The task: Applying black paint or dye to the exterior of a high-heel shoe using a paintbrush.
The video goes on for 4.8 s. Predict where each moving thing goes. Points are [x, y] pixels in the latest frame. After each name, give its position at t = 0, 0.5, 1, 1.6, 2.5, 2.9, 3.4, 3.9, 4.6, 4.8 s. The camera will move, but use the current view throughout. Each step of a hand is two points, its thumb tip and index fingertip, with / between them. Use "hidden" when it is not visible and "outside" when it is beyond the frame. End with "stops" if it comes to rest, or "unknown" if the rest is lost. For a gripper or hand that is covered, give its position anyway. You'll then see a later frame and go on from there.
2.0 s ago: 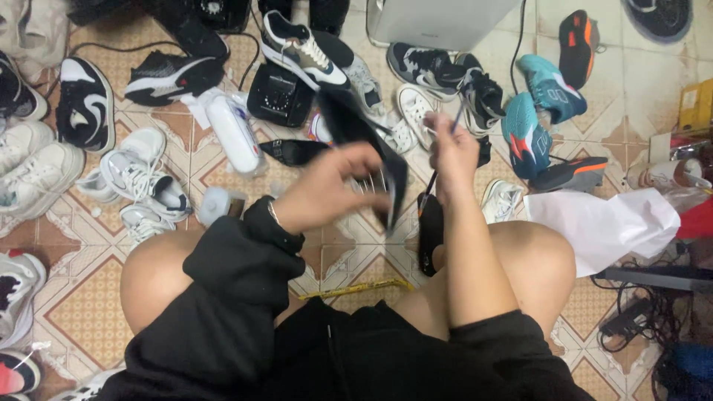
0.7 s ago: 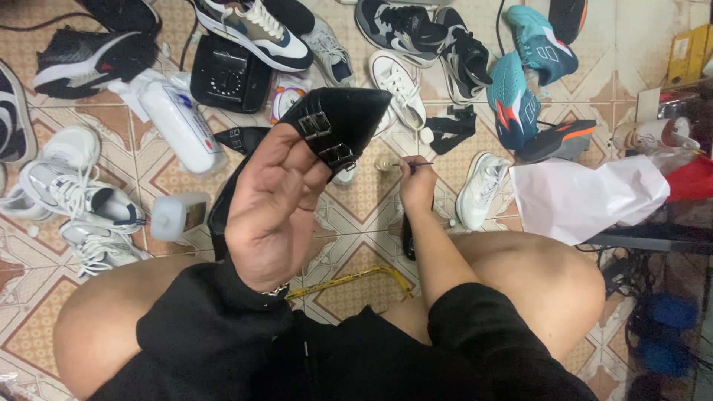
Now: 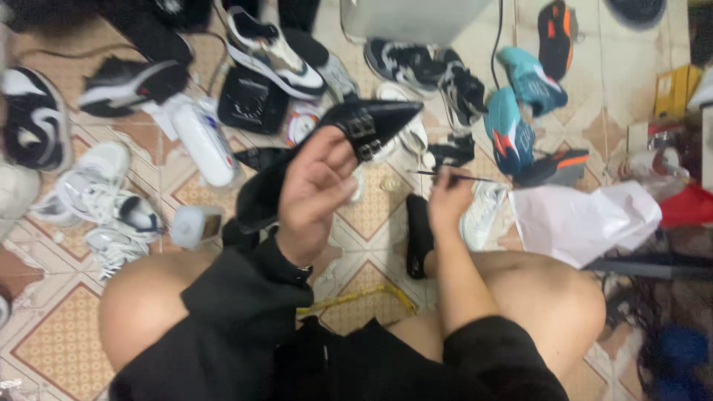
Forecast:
black pointed high-heel shoe with buckles: [317, 145] [310, 164] [311, 160] [323, 156] [314, 165] [311, 171] [314, 179] [316, 179] [313, 171] [307, 167]
blue-handled paintbrush: [452, 176] [565, 191] [550, 209] [528, 202] [515, 220] [522, 218] [551, 227] [537, 226] [564, 211] [541, 221]
left hand: [352, 183]/[359, 124] [354, 212]/[357, 158] [353, 210]/[353, 154] [356, 222]/[365, 138] [351, 216]/[351, 153] [352, 216]/[360, 160] [352, 220]/[372, 161] [352, 219]/[375, 162] [350, 218]/[367, 160] [350, 219]/[356, 158]
right hand: [447, 167]/[450, 170] [557, 174]/[578, 190] [516, 181]/[542, 197] [488, 178]/[513, 191] [487, 184]/[513, 205] [496, 191]/[520, 208] [509, 193]/[533, 213] [506, 196]/[536, 215] [526, 181]/[543, 202] [521, 188]/[540, 210]

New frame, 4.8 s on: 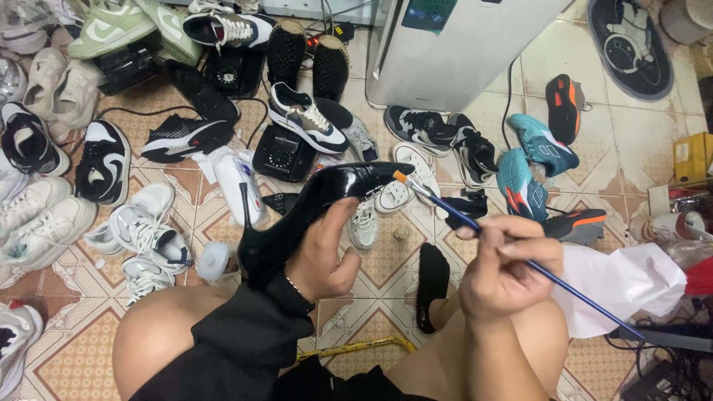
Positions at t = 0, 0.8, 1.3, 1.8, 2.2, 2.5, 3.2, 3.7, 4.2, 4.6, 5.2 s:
black pointed high-heel shoe with buckles: [312, 200] [367, 188] [369, 189] [365, 184] [365, 184] [365, 186] [361, 183] [356, 180] [351, 167] [349, 166] [344, 163]
blue-handled paintbrush: [518, 254] [496, 248] [499, 261] [501, 262] [507, 259] [516, 263] [511, 252] [507, 260] [493, 230] [504, 232] [479, 252]
left hand: [347, 249]/[354, 195] [334, 242]/[364, 193] [337, 244]/[365, 189] [329, 241]/[357, 193] [319, 234]/[360, 174] [320, 236]/[364, 173] [313, 231]/[355, 170] [314, 226]/[348, 170] [282, 191]/[341, 163] [273, 187]/[336, 160] [270, 191]/[334, 156]
right hand: [498, 223]/[517, 244] [471, 225]/[495, 239] [466, 232]/[488, 247] [464, 235]/[483, 248] [473, 234]/[492, 249] [476, 234]/[494, 249] [480, 227]/[498, 247] [464, 229]/[480, 247] [469, 208]/[494, 222] [468, 209]/[492, 223] [443, 227]/[469, 241]

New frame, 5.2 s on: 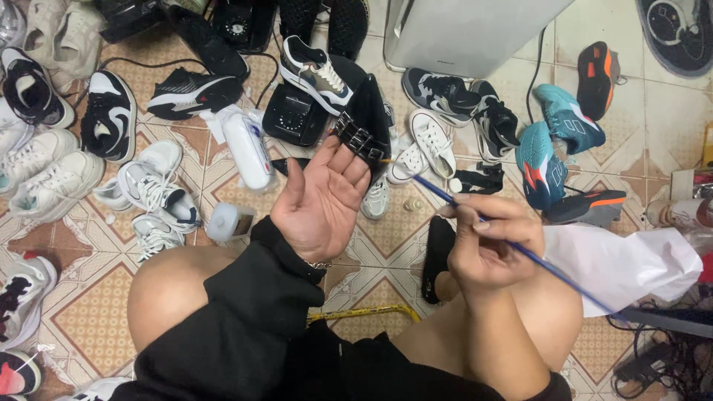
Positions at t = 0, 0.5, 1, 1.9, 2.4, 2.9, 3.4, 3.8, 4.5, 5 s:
black pointed high-heel shoe with buckles: [364, 131] [362, 128] [360, 127] [354, 126] [343, 169] [336, 168] [334, 173] [333, 174] [340, 174] [341, 170]
blue-handled paintbrush: [501, 236] [478, 268] [489, 255] [506, 225] [458, 253] [464, 273] [473, 262] [504, 272] [482, 264] [487, 259]
left hand: [285, 156]/[352, 124] [293, 162]/[355, 127] [284, 159]/[348, 122] [282, 156]/[340, 125] [380, 229]/[383, 148] [375, 212]/[368, 150] [370, 208]/[381, 152] [369, 209]/[385, 153] [381, 206]/[396, 160] [379, 203]/[396, 160]
right hand: [465, 208]/[492, 224] [440, 223]/[457, 239] [446, 217]/[463, 237] [468, 197]/[485, 215] [434, 229]/[456, 245] [437, 235]/[457, 255] [449, 236]/[466, 253] [471, 230]/[486, 250] [454, 237]/[475, 254] [460, 233]/[481, 251]

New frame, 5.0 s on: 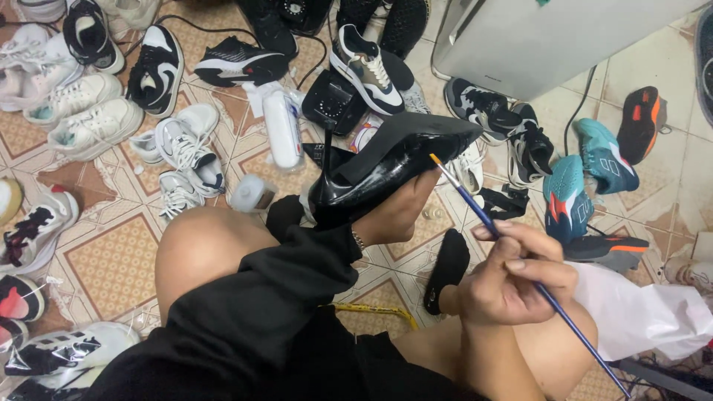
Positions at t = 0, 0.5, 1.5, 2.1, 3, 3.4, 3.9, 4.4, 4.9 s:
black pointed high-heel shoe with buckles: [379, 164] [375, 161] [384, 173] [380, 169] [387, 159] [384, 165] [385, 166] [386, 160] [416, 148]
blue-handled paintbrush: [527, 275] [527, 276] [500, 279] [559, 277] [601, 262] [561, 259] [567, 267] [580, 270] [571, 262]
left hand: [410, 203]/[437, 162] [409, 198]/[438, 152] [407, 209]/[423, 178] [409, 207]/[430, 166] [407, 213]/[427, 160] [405, 212]/[430, 160] [406, 213]/[434, 159] [404, 215]/[421, 163] [403, 219]/[420, 146]
right hand: [502, 244]/[521, 265] [505, 242]/[525, 263] [471, 250]/[490, 268] [540, 237]/[553, 261] [572, 219]/[589, 249] [550, 220]/[569, 246] [537, 225]/[553, 252] [552, 232]/[566, 253] [543, 223]/[553, 244]

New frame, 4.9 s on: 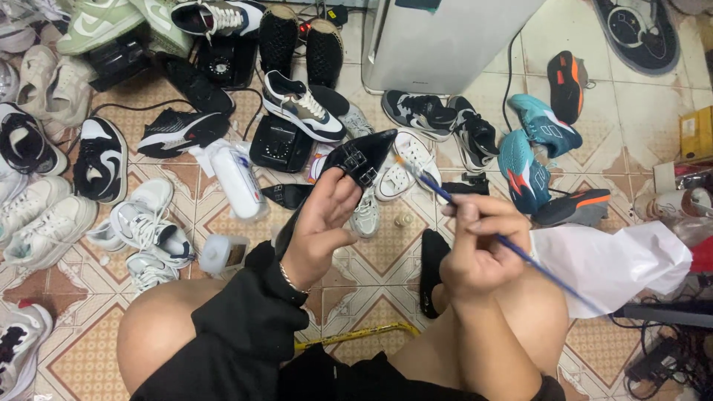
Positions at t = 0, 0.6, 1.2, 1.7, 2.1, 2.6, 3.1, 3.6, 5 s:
black pointed high-heel shoe with buckles: [343, 167] [361, 168] [358, 163] [342, 156] [336, 158] [337, 157] [309, 148] [352, 159] [358, 165]
blue-handled paintbrush: [501, 238] [502, 245] [503, 250] [487, 264] [474, 249] [485, 256] [414, 235] [395, 224] [397, 230]
left hand: [349, 237]/[348, 164] [339, 232]/[361, 168] [327, 225]/[348, 164] [304, 212]/[328, 154] [257, 179]/[321, 145] [257, 178]/[324, 147] [233, 167]/[295, 139] [278, 148]/[326, 134] [311, 171]/[314, 124]
right hand: [468, 208]/[482, 226] [466, 210]/[480, 229] [468, 214]/[481, 232] [445, 228]/[458, 246] [447, 223]/[466, 237] [454, 225]/[472, 240] [407, 206]/[411, 193] [385, 201]/[377, 201] [396, 211]/[392, 213]

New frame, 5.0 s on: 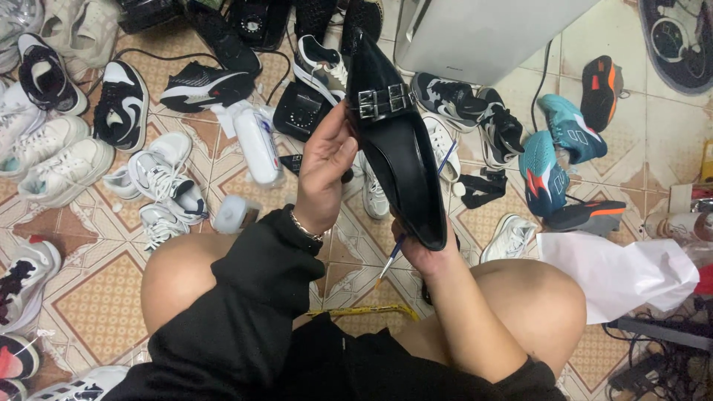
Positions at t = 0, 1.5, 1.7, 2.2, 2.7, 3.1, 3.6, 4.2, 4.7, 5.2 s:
black pointed high-heel shoe with buckles: [392, 143] [362, 154] [355, 152] [358, 148] [363, 158] [364, 158] [470, 139] [544, 209] [488, 233] [485, 231]
blue-handled paintbrush: [417, 214] [417, 209] [418, 204] [431, 199] [436, 208] [436, 209] [534, 190] [573, 234] [510, 269] [516, 259]
left hand: [352, 140]/[359, 93] [359, 139]/[343, 110] [340, 134]/[321, 109] [338, 127]/[329, 120] [351, 138]/[338, 118] [353, 138]/[339, 120] [375, 156]/[376, 155] [375, 174]/[382, 155] [343, 128]/[350, 116] [354, 153]/[339, 146]
right hand: [419, 195]/[414, 197] [404, 198]/[393, 192] [400, 209]/[402, 204] [392, 197]/[393, 179] [397, 201]/[397, 185] [401, 203]/[401, 184] [501, 172]/[504, 172] [553, 226]/[552, 232] [499, 245]/[500, 252] [526, 259]/[526, 268]

